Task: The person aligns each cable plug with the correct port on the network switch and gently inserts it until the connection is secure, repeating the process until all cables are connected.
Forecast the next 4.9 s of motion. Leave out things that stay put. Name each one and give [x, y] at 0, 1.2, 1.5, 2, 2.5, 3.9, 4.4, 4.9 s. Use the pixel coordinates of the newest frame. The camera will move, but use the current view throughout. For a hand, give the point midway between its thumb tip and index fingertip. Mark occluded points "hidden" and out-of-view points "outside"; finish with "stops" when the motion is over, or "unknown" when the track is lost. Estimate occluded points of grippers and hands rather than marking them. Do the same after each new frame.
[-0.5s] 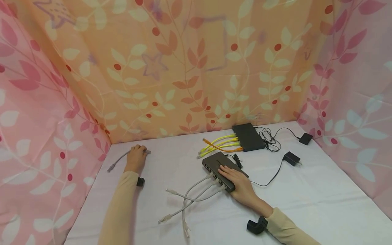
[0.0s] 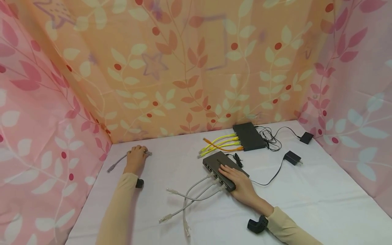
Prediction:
gray ethernet cable: [123, 157] [120, 181] [157, 157] [163, 158] [171, 159] [171, 184] [181, 186] [186, 184]
left hand: [146, 153] [152, 157] [154, 158] [162, 160] [170, 161] [190, 168] [198, 173] [201, 174]

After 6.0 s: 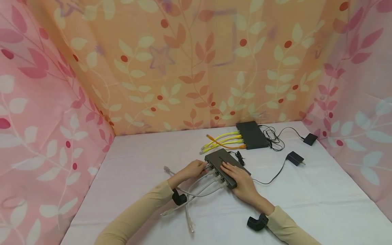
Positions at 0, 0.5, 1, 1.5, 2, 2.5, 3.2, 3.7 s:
gray ethernet cable: [171, 173] [171, 171] [171, 169] [172, 167] [170, 164] [171, 160] [174, 157] [173, 156]
left hand: [206, 170] [207, 170] [208, 168] [207, 167] [203, 169] [202, 169] [200, 166] [198, 166]
right hand: [225, 177] [226, 177] [226, 177] [225, 179] [219, 184] [216, 184] [210, 183] [209, 180]

